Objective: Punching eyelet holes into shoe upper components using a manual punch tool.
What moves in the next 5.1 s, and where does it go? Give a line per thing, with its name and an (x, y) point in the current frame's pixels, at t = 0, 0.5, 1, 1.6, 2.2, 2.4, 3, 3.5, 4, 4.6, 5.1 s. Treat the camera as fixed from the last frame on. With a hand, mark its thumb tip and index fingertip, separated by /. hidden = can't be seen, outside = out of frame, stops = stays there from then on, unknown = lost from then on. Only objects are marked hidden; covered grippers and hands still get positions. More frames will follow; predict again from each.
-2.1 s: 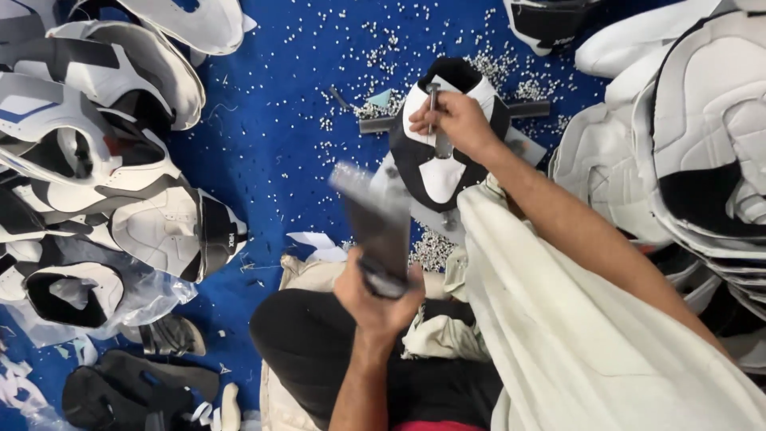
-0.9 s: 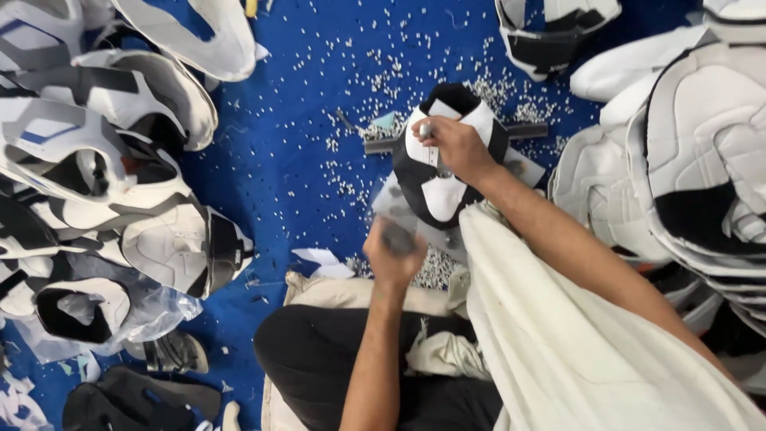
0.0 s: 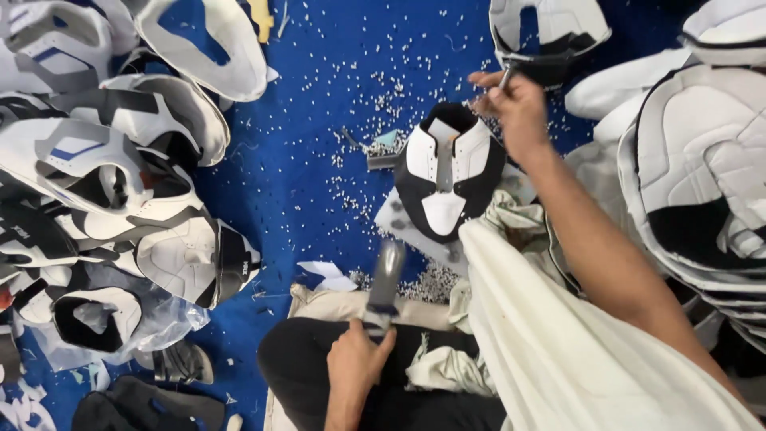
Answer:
flat metal striking bar with taped handle: (383, 293) (398, 309) (398, 309) (398, 309) (398, 309) (392, 270) (336, 244) (366, 232) (303, 314) (385, 247) (399, 226)
slim metal hole punch: (503, 81) (587, 57) (484, 190) (479, 167) (474, 147) (456, 164) (455, 176) (469, 144) (455, 168) stops
black and white shoe upper: (448, 170) (465, 134) hidden hidden hidden hidden hidden hidden hidden hidden hidden
black and white shoe upper: (547, 34) (552, 26) (403, 192) (441, 165) stops
left hand: (394, 323)/(362, 320) (425, 134)/(400, 130) (372, 172)/(366, 169) (428, 229)/(439, 212) (442, 293)/(425, 257) (422, 323)/(387, 277) (418, 325)/(366, 273) (426, 287)/(404, 276) (426, 297)/(396, 288) (432, 270)/(412, 261) (437, 263)/(418, 258)
right hand: (494, 83)/(489, 79) (549, 63)/(563, 47) (461, 193)/(462, 174) (479, 223)/(469, 198) (467, 160)/(459, 156) (451, 168)/(449, 170) (450, 182)/(437, 172) (465, 139)/(458, 144) (454, 169)/(443, 168) (458, 166)/(446, 162) (460, 162)/(445, 157)

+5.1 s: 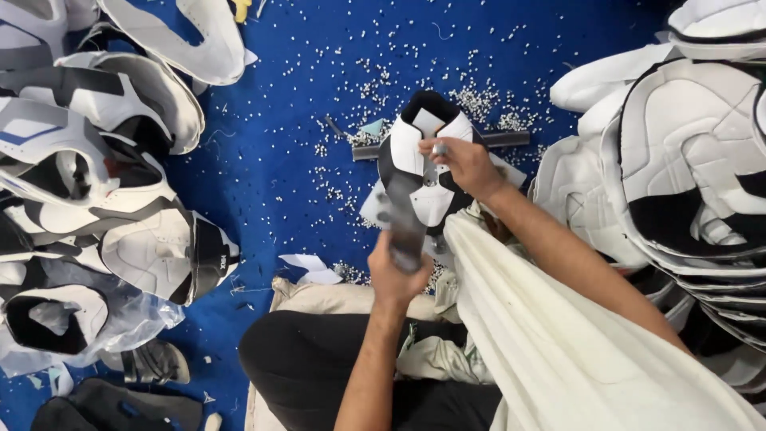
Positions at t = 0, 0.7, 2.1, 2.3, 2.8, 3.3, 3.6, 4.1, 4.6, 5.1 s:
flat metal striking bar with taped handle: (405, 225) (419, 204) (389, 211) (367, 212) (329, 321) (338, 319) (385, 207) (376, 208) (372, 214) (398, 219)
slim metal hole punch: (439, 152) (462, 105) hidden (423, 124) (407, 156) (419, 131) (426, 121) (425, 104) (429, 96) (445, 97)
left hand: (422, 251)/(403, 246) (425, 250)/(403, 244) (404, 262)/(383, 247) (398, 267)/(375, 262) (396, 273)/(370, 265) (401, 261)/(378, 257) (410, 259)/(387, 252) (407, 256)/(382, 252) (405, 256)/(379, 250) (407, 266)/(384, 255)
right hand: (445, 146)/(429, 141) (454, 103)/(444, 114) (413, 167)/(396, 157) (417, 129)/(412, 133) (411, 158)/(398, 154) (417, 137)/(407, 137) (420, 132)/(412, 134) (420, 111)/(415, 115) (423, 101)/(417, 106) (442, 98)/(435, 96)

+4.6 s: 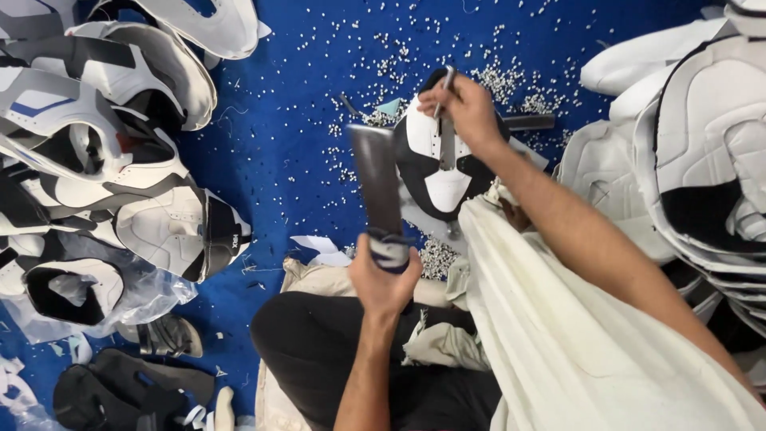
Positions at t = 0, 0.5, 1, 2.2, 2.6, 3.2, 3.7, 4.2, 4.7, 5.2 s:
flat metal striking bar with taped handle: (381, 194) (407, 207) (391, 281) stops
slim metal hole punch: (443, 91) (459, 92) (516, 104) (484, 144) (504, 145) (526, 147) (541, 148) (521, 144) (499, 141) (476, 136)
white and grey shoe upper with blue stripes: (638, 56) (638, 56) (638, 56) (416, 198) (426, 84) (448, 139) (448, 139) (437, 120) (442, 142) (445, 136)
left hand: (414, 250)/(389, 243) (416, 261)/(393, 249) (391, 202)/(359, 189) (381, 199)/(378, 167) (396, 135)/(409, 107) (401, 192)/(384, 164) (406, 163)/(388, 126) (431, 167)/(442, 129) (420, 206)/(448, 182) (412, 275)/(398, 233)
right hand: (437, 95)/(430, 101) (456, 93)/(449, 91) (507, 118)/(495, 106) (446, 184)/(462, 147) (453, 98)/(445, 71) (531, 168)/(523, 144) (540, 160)/(541, 139) (485, 160)/(477, 114) (495, 169)/(473, 155) (470, 152)/(463, 148)

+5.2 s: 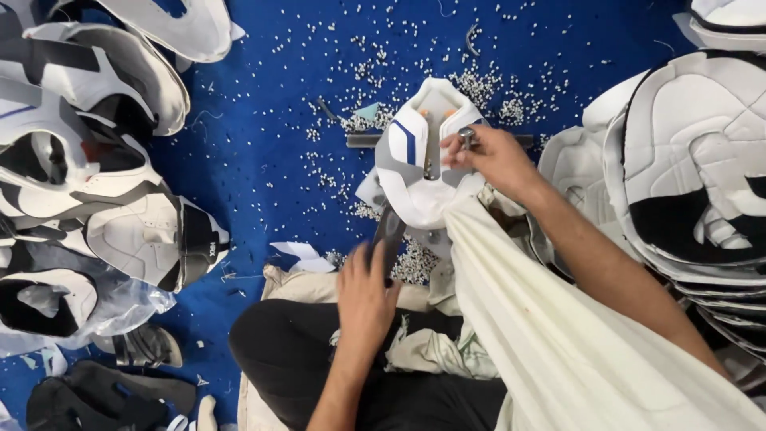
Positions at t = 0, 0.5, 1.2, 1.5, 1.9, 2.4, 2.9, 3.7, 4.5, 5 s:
flat metal striking bar with taped handle: (385, 245) (381, 286) (422, 212) (382, 233) (355, 357) (356, 312) (380, 271) (400, 197) (382, 209) (274, 407)
slim metal hole punch: (464, 139) (446, 145) (448, 139) (449, 136) (441, 155) (448, 131) (447, 123) (474, 84) (488, 78) (421, 136)
left hand: (400, 281)/(386, 240) (399, 324)/(375, 289) (430, 265)/(407, 246) (415, 275)/(388, 271) (424, 277)/(394, 271) (421, 258)/(393, 253) (420, 250)/(384, 238) (419, 250)/(398, 242) (406, 262)/(385, 251) (398, 341)/(365, 335)
right hand: (459, 155)/(451, 151) (441, 150)/(437, 153) (442, 172)/(433, 162) (447, 132)/(443, 139) (443, 156)/(432, 154) (449, 136)/(440, 139) (447, 128)/(438, 129) (468, 86)/(458, 89) (475, 82)/(469, 88) (417, 142)/(414, 147)

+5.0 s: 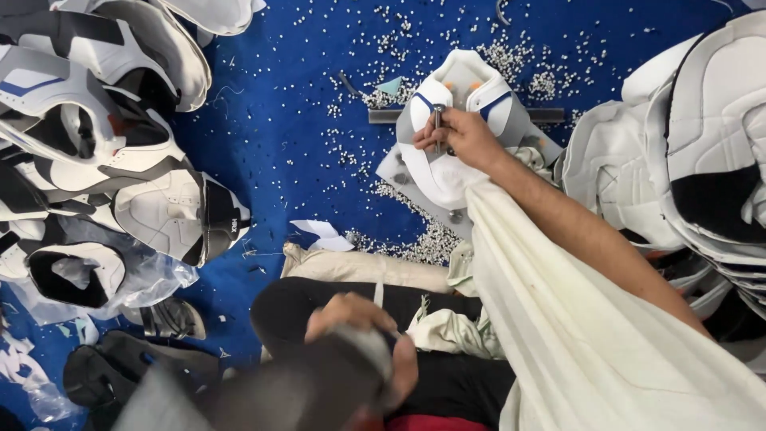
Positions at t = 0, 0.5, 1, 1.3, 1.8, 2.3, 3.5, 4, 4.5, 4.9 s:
flat metal striking bar with taped handle: (287, 389) (338, 395) (381, 207) (337, 386) (368, 269) (372, 251) (343, 364) (436, 242) stops
slim metal hole punch: (438, 125) (432, 126) (448, 104) (439, 118) (437, 108) (440, 98) (440, 92) (546, 89) (581, 193) (529, 196)
white and grey shoe upper with blue stripes: (457, 126) (457, 126) (457, 126) (457, 126) (457, 126) (457, 126) (457, 126) (457, 126) outside outside
white and grey shoe upper with blue stripes: (604, 162) (604, 162) (604, 162) (604, 162) (604, 162) (604, 162) (604, 162) (604, 162) (625, 159) (508, 88)
left hand: (410, 330)/(377, 323) (410, 339)/(367, 326) (417, 256)/(392, 250) (416, 313)/(367, 302) (427, 265)/(385, 253) (426, 256)/(383, 247) (416, 261)/(380, 248) (378, 265)/(346, 248) (326, 93)/(311, 91) (380, 226)/(370, 210)
right hand: (434, 131)/(431, 137) (438, 131)/(424, 135) (444, 107)/(438, 115) (439, 126)/(431, 128) (434, 115)/(427, 118) (438, 105)/(431, 108) (433, 98)/(430, 98) (530, 106)/(524, 98) (564, 194)/(593, 174) (516, 189)/(516, 182)

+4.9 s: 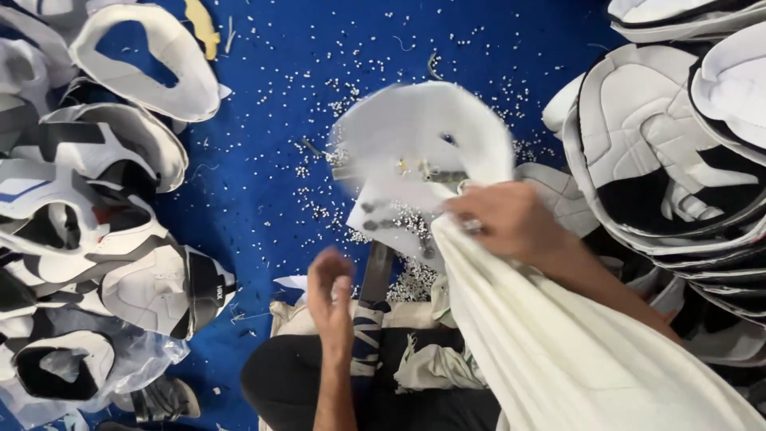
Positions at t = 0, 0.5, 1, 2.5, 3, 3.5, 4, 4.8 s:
flat metal striking bar with taped handle: (371, 299) (371, 299) (371, 299) (394, 241) (301, 399) (337, 271) (332, 294) (390, 226)
slim metal hole punch: (470, 224) (463, 120) hidden hidden (414, 162) (410, 154) (407, 139) (424, 144)
white and grey shoe upper with blue stripes: (164, 80) (44, 101) stops
white and grey shoe upper with blue stripes: (425, 138) (396, 157) (400, 171) stops
left hand: (344, 271)/(334, 257) (347, 158)/(348, 136) (391, 241)/(399, 213) (412, 294)/(388, 279) (396, 334)/(341, 319) (402, 290)/(376, 286) (399, 275)/(364, 267) (414, 267)/(394, 261)
right hand: (459, 219)/(457, 213) (419, 137)/(443, 101) (444, 202)/(424, 186) (413, 199)/(403, 188) (410, 173)/(405, 178) (409, 162)/(402, 165) (406, 149)/(399, 149) (421, 143)/(415, 143)

